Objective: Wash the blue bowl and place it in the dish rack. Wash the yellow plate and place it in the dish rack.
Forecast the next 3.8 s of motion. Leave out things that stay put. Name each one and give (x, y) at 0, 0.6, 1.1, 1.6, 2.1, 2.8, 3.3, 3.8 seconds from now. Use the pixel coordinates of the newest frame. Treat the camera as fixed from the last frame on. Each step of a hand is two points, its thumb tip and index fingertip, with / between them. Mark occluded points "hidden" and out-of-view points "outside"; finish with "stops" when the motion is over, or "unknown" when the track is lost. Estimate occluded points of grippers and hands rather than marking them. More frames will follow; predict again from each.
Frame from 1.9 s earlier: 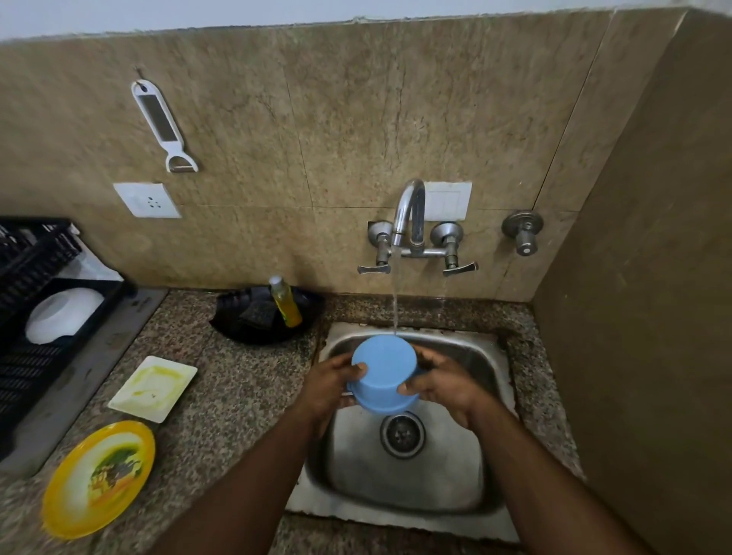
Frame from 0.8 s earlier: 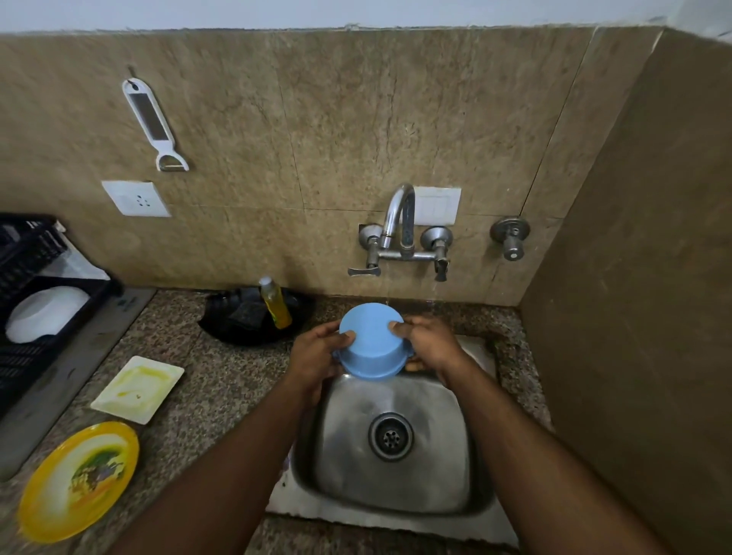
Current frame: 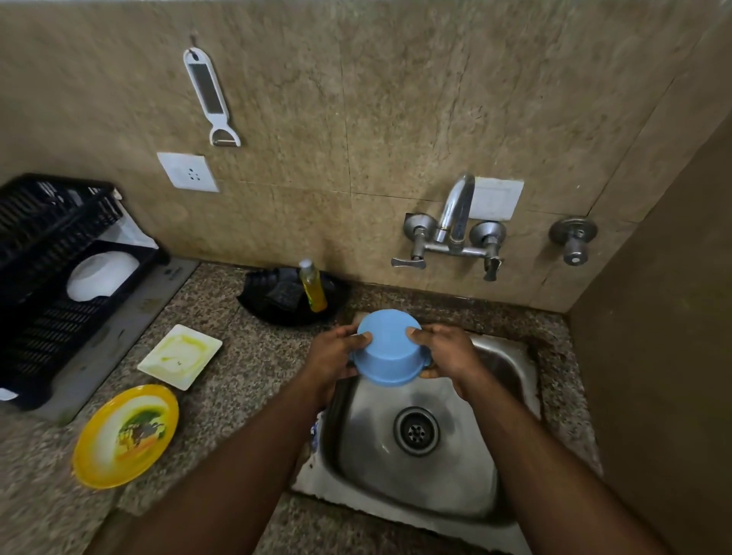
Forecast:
blue plastic bowl: (390, 346) (298, 313) (118, 304) (49, 339) (55, 362) (43, 343) stops
yellow-rimmed picture plate: (126, 435) (126, 435) (126, 435) (126, 435) (126, 435) (138, 438) (160, 420) (339, 354)
left hand: (370, 339)/(369, 332) (242, 312)/(240, 321) (6, 288)/(9, 258) outside outside (28, 372)/(26, 346) (101, 409)/(106, 421) (295, 335)/(309, 345)
right hand: (409, 330)/(411, 333) (310, 304)/(313, 311) (104, 286)/(122, 289) (20, 308)/(34, 313) (34, 311)/(55, 311) (141, 385)/(152, 381) (189, 400)/(184, 388) (378, 345)/(366, 338)

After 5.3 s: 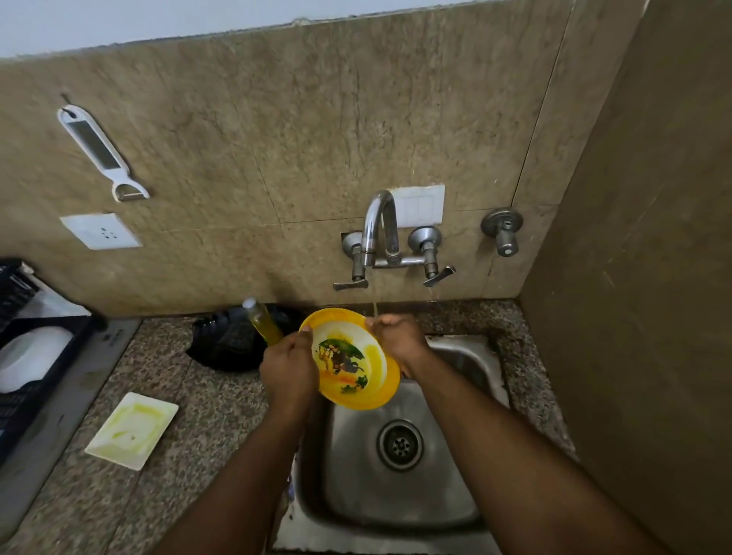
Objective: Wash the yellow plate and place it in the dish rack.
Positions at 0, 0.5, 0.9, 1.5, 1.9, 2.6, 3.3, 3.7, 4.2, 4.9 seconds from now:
yellow-rimmed picture plate: (349, 358) (344, 357) (361, 367) (402, 370) (399, 372) (397, 371) (402, 352) (406, 370) (405, 382) (395, 372)
left hand: (302, 327)/(316, 353) (299, 332)/(309, 352) (325, 355)/(319, 366) (399, 310)/(393, 327) (367, 314)/(370, 334) (399, 333)/(373, 316) (368, 323)/(377, 333) (390, 317)/(381, 344) (387, 322)/(384, 341) (382, 311)/(368, 337)
right hand: (366, 324)/(365, 333) (370, 326)/(371, 341) (381, 325)/(378, 326) (432, 327)/(428, 331) (425, 338)/(422, 337) (413, 337)/(418, 343) (432, 329)/(435, 336) (389, 319)/(402, 324) (397, 324)/(415, 338) (391, 314)/(408, 329)

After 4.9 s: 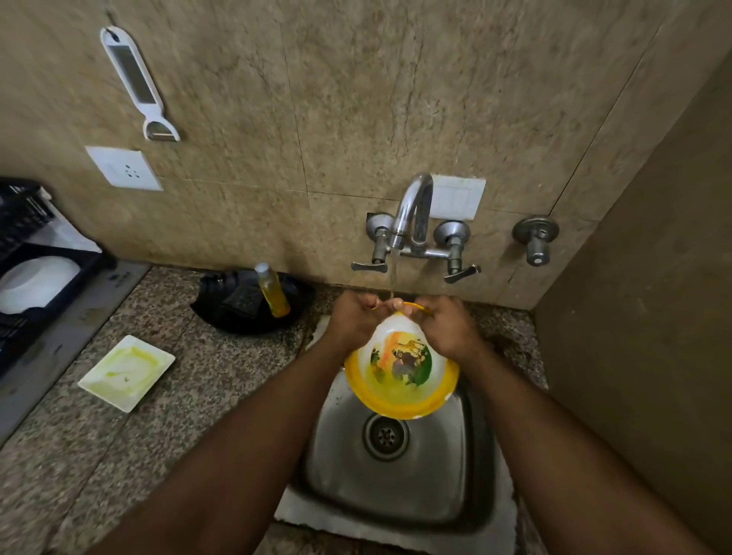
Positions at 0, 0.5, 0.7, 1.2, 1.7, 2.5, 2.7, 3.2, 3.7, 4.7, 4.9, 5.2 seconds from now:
yellow-rimmed picture plate: (401, 363) (408, 361) (403, 362) (404, 366) (406, 354) (402, 358) (403, 353) (420, 340) (406, 337) (370, 325) (380, 339) (379, 347)
left hand: (398, 299)/(378, 323) (395, 312)/(398, 321) (387, 306)/(368, 333) (386, 322)/(388, 335) (378, 323)/(388, 312) (383, 302)/(375, 314) (380, 307)/(372, 319) (387, 323)/(391, 327) (368, 316)/(379, 321) (342, 305)/(348, 310) (352, 315)/(356, 316) (356, 332)/(361, 325)
right hand: (406, 304)/(421, 322) (401, 308)/(415, 319) (413, 311)/(420, 325) (415, 319)/(436, 340) (425, 311)/(429, 326) (425, 316)/(423, 322) (435, 311)/(435, 320) (466, 310)/(464, 318) (447, 325)/(448, 332) (367, 361)/(370, 352) (371, 377)/(379, 372) (385, 363)/(390, 323)

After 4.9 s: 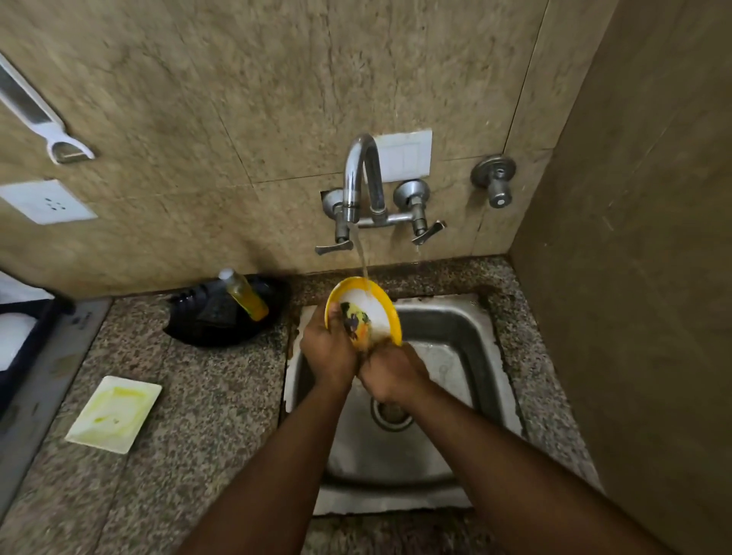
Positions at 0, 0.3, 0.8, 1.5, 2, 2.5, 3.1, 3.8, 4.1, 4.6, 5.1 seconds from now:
yellow-rimmed picture plate: (363, 317) (364, 325) (392, 345) (384, 332) (367, 319) (371, 320) (365, 323) (360, 317) (346, 309) (352, 325) (357, 350)
left hand: (327, 300)/(333, 300) (337, 316)/(341, 307) (372, 339)/(343, 325) (410, 359)/(386, 320) (379, 351)/(363, 322) (356, 338)/(324, 322) (352, 341)/(347, 336) (333, 316)/(346, 323) (320, 303)/(328, 298) (331, 333)/(330, 314) (340, 339)/(339, 335)
right hand: (362, 357)/(370, 350) (373, 340)/(369, 299) (421, 328)/(418, 319) (419, 318)/(418, 314) (390, 318)/(394, 304) (400, 321)/(399, 302) (366, 316)/(424, 283) (347, 335)/(355, 306) (349, 361)/(340, 349) (391, 353)/(370, 316) (379, 372)/(364, 328)

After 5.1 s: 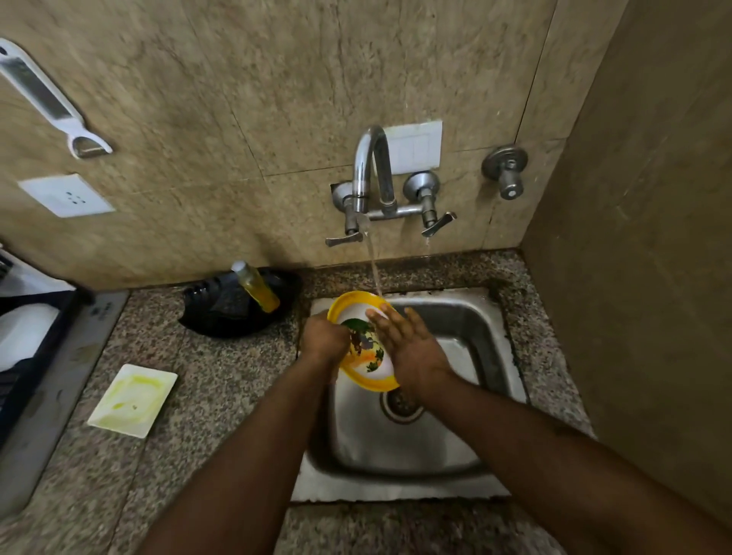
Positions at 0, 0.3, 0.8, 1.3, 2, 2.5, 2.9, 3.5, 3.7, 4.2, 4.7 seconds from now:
yellow-rimmed picture plate: (366, 341) (361, 331) (368, 325) (378, 338) (374, 328) (376, 327) (394, 331) (381, 320) (383, 324) (389, 299) (376, 304)
left hand: (350, 330)/(349, 327) (360, 342)/(351, 327) (347, 338)/(360, 320) (353, 351)/(366, 331) (358, 342)/(356, 319) (355, 299)/(347, 314) (395, 335)/(359, 294) (398, 336)/(384, 312) (410, 354)/(413, 333) (408, 337)/(401, 318) (370, 314)/(363, 291)
right hand: (387, 364)/(373, 320) (392, 350)/(383, 329) (396, 370)/(377, 309) (400, 343)/(402, 289) (404, 334)/(401, 299) (379, 300)/(395, 296) (418, 318)/(420, 303) (416, 328)/(429, 309) (415, 330)/(426, 318) (422, 309)/(432, 296) (406, 310)/(394, 317)

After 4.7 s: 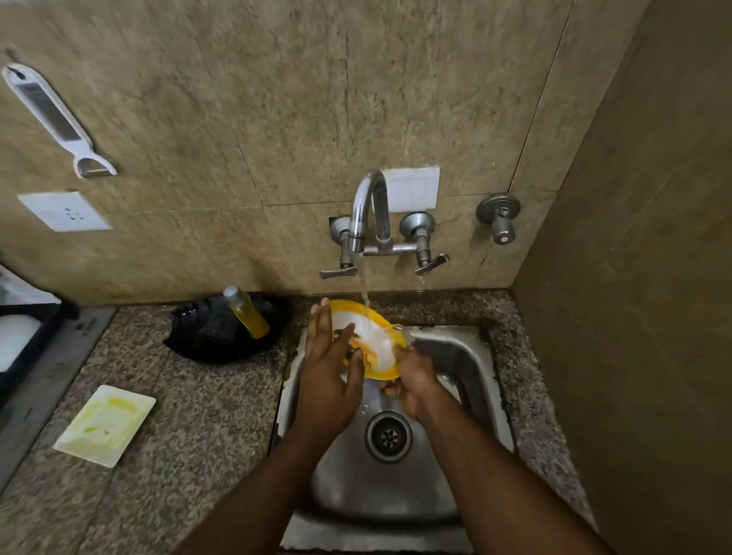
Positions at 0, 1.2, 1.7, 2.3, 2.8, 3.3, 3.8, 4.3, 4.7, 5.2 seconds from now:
yellow-rimmed picture plate: (366, 340) (380, 323) (366, 342) (357, 391) (359, 361) (364, 361) (373, 369) (383, 357) (367, 348) (365, 322)
left hand: (359, 352)/(354, 327) (356, 300)/(378, 316) (349, 320)/(360, 326) (343, 308)/(367, 323) (346, 294)/(376, 309) (348, 298)/(378, 310) (362, 316)/(381, 324) (364, 322)/(378, 327) (327, 345)/(336, 339) (340, 323)/(355, 335)
right hand: (396, 348)/(384, 354) (412, 335)/(403, 289) (364, 354)/(358, 319) (350, 345)/(351, 320) (359, 311)/(362, 302) (361, 309)/(364, 311) (374, 305)/(367, 316) (374, 307)/(371, 314) (404, 331)/(399, 333) (379, 312)/(380, 309)

